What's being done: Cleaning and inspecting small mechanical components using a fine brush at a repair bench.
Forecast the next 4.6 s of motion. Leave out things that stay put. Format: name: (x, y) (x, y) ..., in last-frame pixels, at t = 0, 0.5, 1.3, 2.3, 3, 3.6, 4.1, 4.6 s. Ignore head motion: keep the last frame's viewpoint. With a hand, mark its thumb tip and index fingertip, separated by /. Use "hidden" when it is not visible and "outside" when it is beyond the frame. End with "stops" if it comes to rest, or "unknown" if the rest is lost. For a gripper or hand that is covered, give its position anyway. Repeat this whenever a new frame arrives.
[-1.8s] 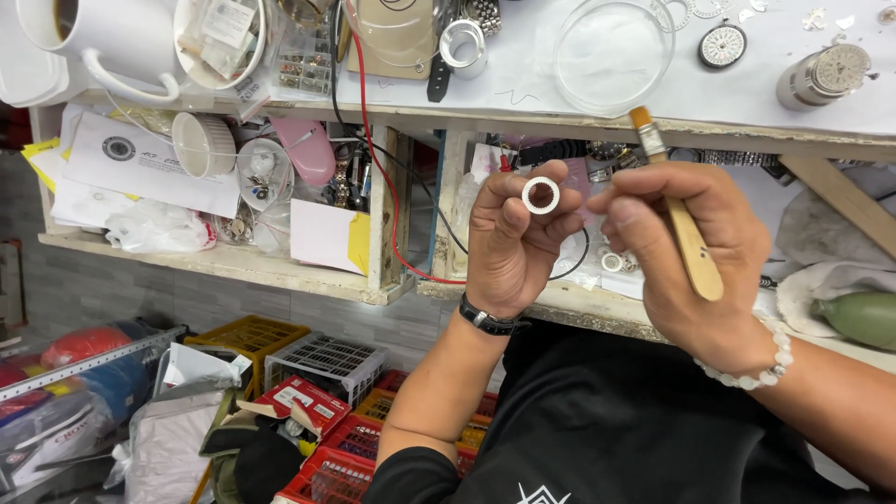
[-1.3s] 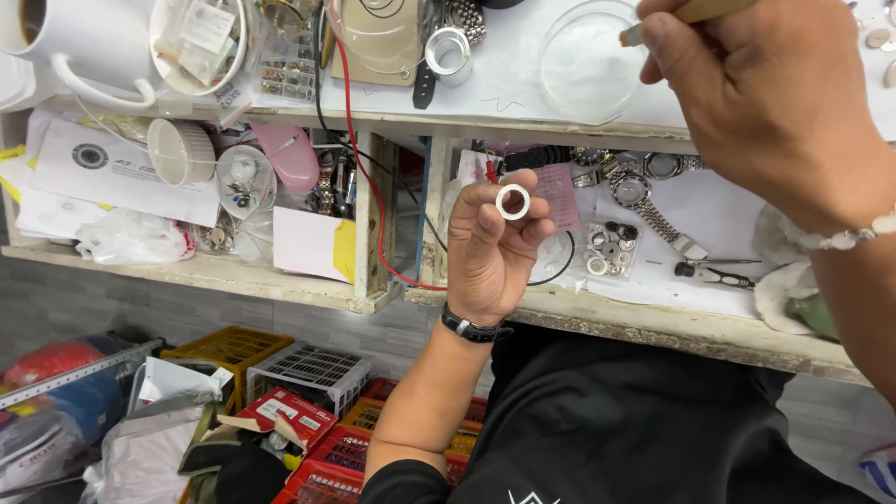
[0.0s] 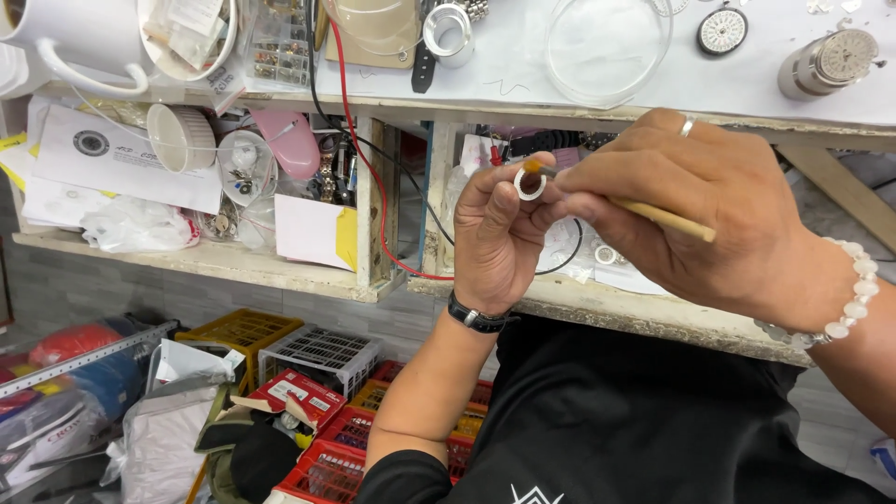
small wooden-handled brush: (620, 203) (644, 192) (669, 189) (661, 209) (660, 199) (657, 221) (685, 202) (700, 203)
plain silver watch ring: (529, 183) (534, 183) (533, 177) (538, 178) (534, 175) (533, 173) (545, 172) (546, 177)
left hand: (506, 192)/(516, 174) (511, 191)/(526, 169) (512, 189)/(524, 166) (517, 186)/(529, 164) (512, 187)/(521, 172) (511, 186)/(522, 168) (527, 187)/(529, 164) (528, 192)/(528, 167)
right hand: (564, 211)/(561, 186) (587, 196)/(575, 180) (620, 194)/(599, 178) (610, 202)/(594, 190) (606, 196)/(588, 187) (607, 212)/(599, 202) (636, 194)/(618, 179) (643, 201)/(623, 187)

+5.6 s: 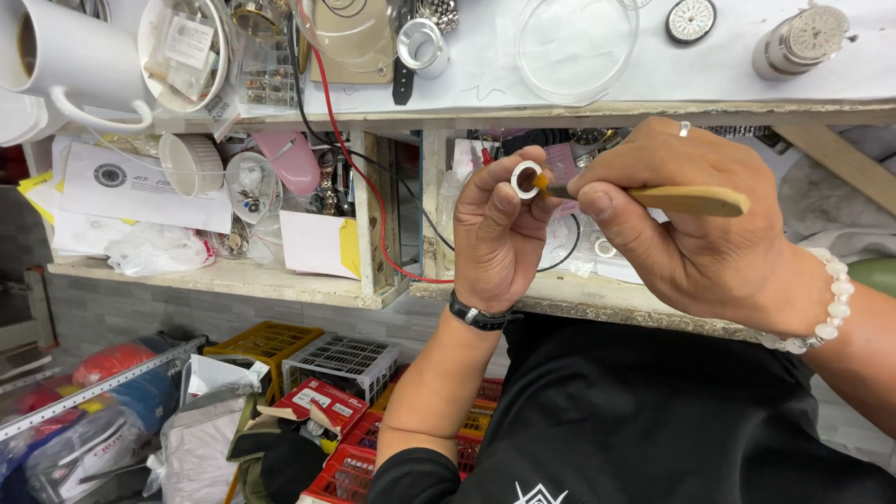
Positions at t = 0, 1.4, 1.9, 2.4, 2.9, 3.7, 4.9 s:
small wooden-handled brush: (643, 196) (644, 222) (723, 260) (778, 296) (790, 294) (806, 285) (804, 285)
left hand: (508, 192)/(517, 166) (510, 194)/(514, 184) (496, 185)/(505, 155) outside outside (576, 220)/(577, 222) (600, 222)/(617, 188)
right hand: (599, 192)/(588, 189) (595, 217)/(578, 206) (678, 236)/(664, 234) (753, 277)/(742, 270) (758, 285)/(757, 273) (780, 270)/(765, 274) (773, 268)/(767, 268)

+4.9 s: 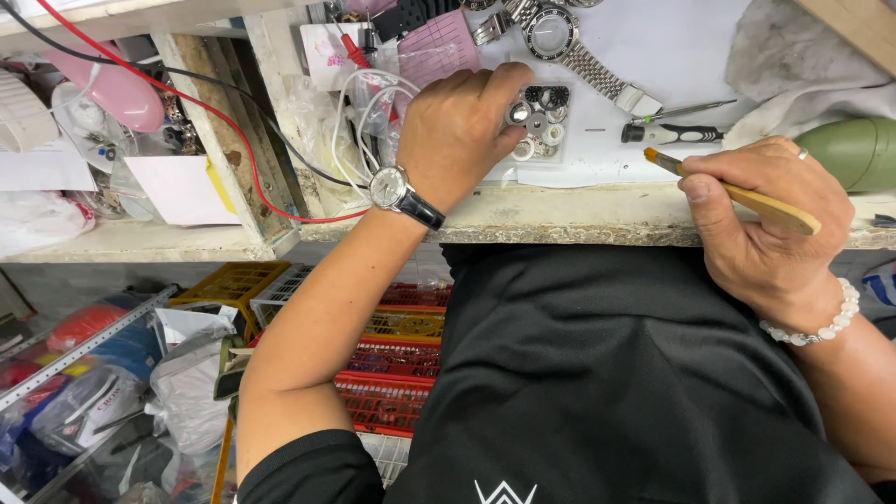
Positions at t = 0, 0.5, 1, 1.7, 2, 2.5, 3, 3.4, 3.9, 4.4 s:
small wooden-handled brush: (734, 192) (730, 189) (602, 114) (562, 100) (587, 134) (638, 123) (678, 161) (689, 140) (695, 137) (702, 122)
numbered watch date ring: (519, 112) (512, 125) (511, 143) (490, 143) (494, 159) (542, 149) (558, 201) (570, 195) (574, 187) (575, 177)
left hand: (513, 126)/(518, 82) (475, 131)/(529, 62) (494, 137)/(523, 70) (484, 142)/(495, 75) (487, 140)/(492, 96) (537, 171)/(532, 126) (540, 192)/(507, 104) (552, 183)/(503, 79) (553, 173)/(498, 59) (552, 199)/(494, 49)
right hand: (697, 175)/(694, 172) (695, 171)/(684, 175) (567, 138)/(560, 109) (548, 122)/(531, 106) (531, 152)/(547, 131) (563, 139)/(598, 127) (583, 181)/(629, 168) (586, 165)/(634, 149) (594, 166)/(639, 146) (601, 149)/(647, 128)

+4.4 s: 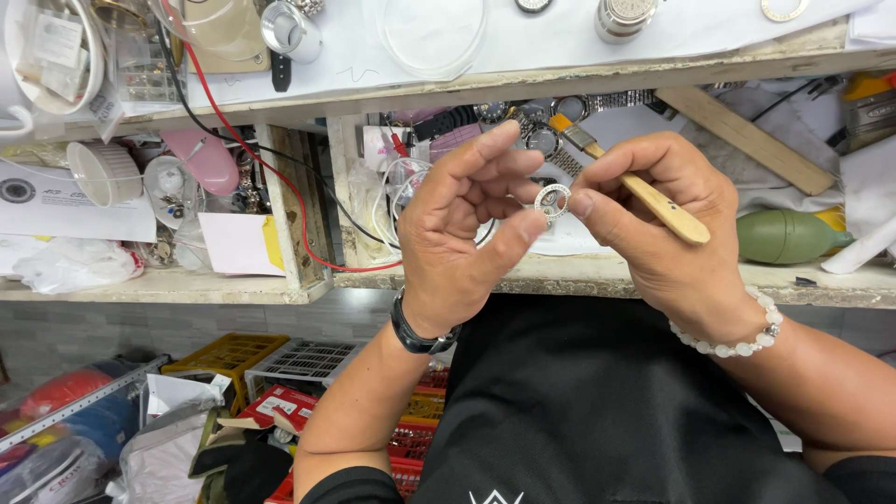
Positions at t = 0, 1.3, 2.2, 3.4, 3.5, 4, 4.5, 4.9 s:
small wooden-handled brush: (629, 179) outside (424, 136) (422, 145) (419, 147) (415, 154) (421, 157) outside
numbered watch date ring: (553, 200) (368, 150) (384, 147) (395, 153) (396, 153) (393, 148) (393, 146) (380, 145)
left hand: (540, 218)/(506, 133) (348, 167)/(365, 127) (365, 164)/(379, 126) (380, 174)/(387, 130) (380, 174)/(387, 130) (382, 171)/(381, 125) (382, 170)/(380, 126) (364, 161)/(369, 126)
right hand: (571, 196)/(598, 183) outside (388, 143)/(386, 118) (381, 154)/(384, 127) (379, 153)/(380, 130) (377, 163)/(382, 148) (383, 166)/(382, 150) outside

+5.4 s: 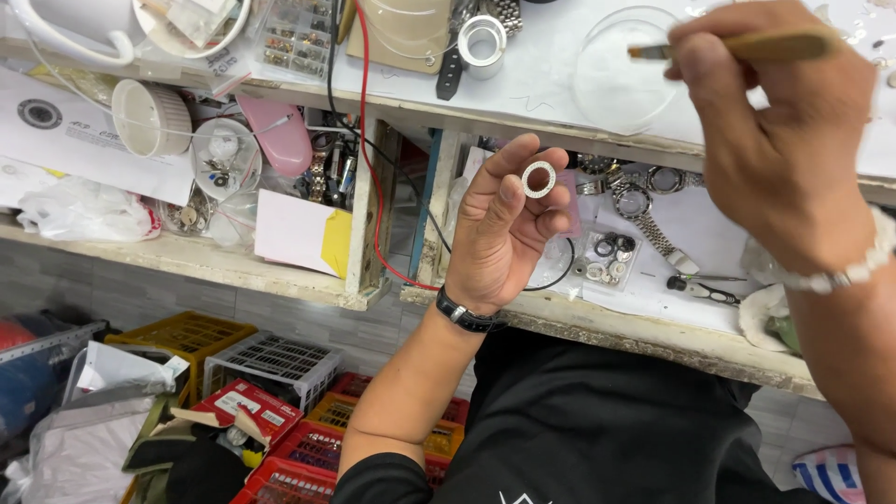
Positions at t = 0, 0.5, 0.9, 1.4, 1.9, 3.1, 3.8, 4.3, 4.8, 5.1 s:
small wooden-handled brush: (728, 49) (673, 186) (652, 203) (657, 208) (663, 224) (711, 220) (756, 232) (744, 236) (723, 227) (725, 224)
numbered watch date ring: (538, 179) (537, 178) (541, 181) (536, 180) (540, 182) (557, 191) stops
left hand: (514, 185)/(533, 144) (514, 188)/(527, 172) (516, 188)/(527, 171) (511, 187)/(521, 173) (516, 188)/(529, 172) (538, 202)/(546, 167) (546, 207)/(552, 170) stops
right hand: (702, 28)/(676, 49) (650, 180)/(620, 168) (624, 206)/(594, 178) (627, 208)/(592, 192) (628, 221)/(603, 207) (682, 213)/(645, 190) (717, 219)/(678, 193) (707, 228)/(671, 201) (685, 218)/(651, 212) (694, 224)/(669, 213)

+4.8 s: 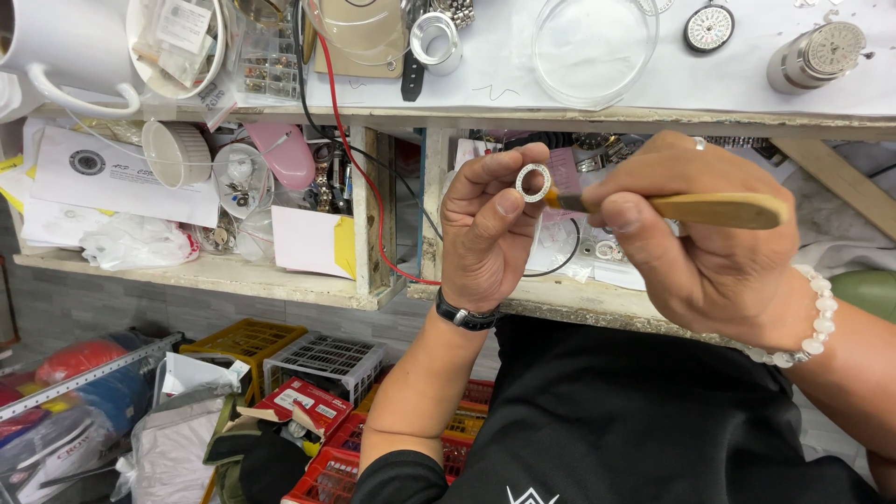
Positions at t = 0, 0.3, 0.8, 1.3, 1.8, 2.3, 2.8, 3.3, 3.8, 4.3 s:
small wooden-handled brush: (664, 206) (671, 200) (629, 5) (665, 139) (627, 212) (638, 207) (658, 169) (641, 182) (638, 200) (673, 219)
numbered watch date ring: (533, 182) (528, 182) (514, 168) (517, 166) (524, 183) (526, 181) (523, 181) (520, 179) (522, 179) (528, 185)
left hand: (516, 200)/(513, 163) (511, 200)/(507, 163) (492, 179)/(500, 149) (499, 185)/(507, 144) (507, 199)/(515, 154) (504, 195)/(516, 163) (499, 195)/(508, 170) (497, 189)/(508, 170) (498, 188)/(508, 169) (511, 201)/(509, 169)
right hand: (618, 202)/(595, 196) (634, 205)/(618, 194) (593, 7)/(584, 3) (626, 141)/(604, 123) (571, 216)/(562, 191) (589, 203)/(575, 182) (624, 164)/(598, 144) (601, 188)/(566, 162) (598, 201)/(571, 190) (628, 213)/(605, 194)

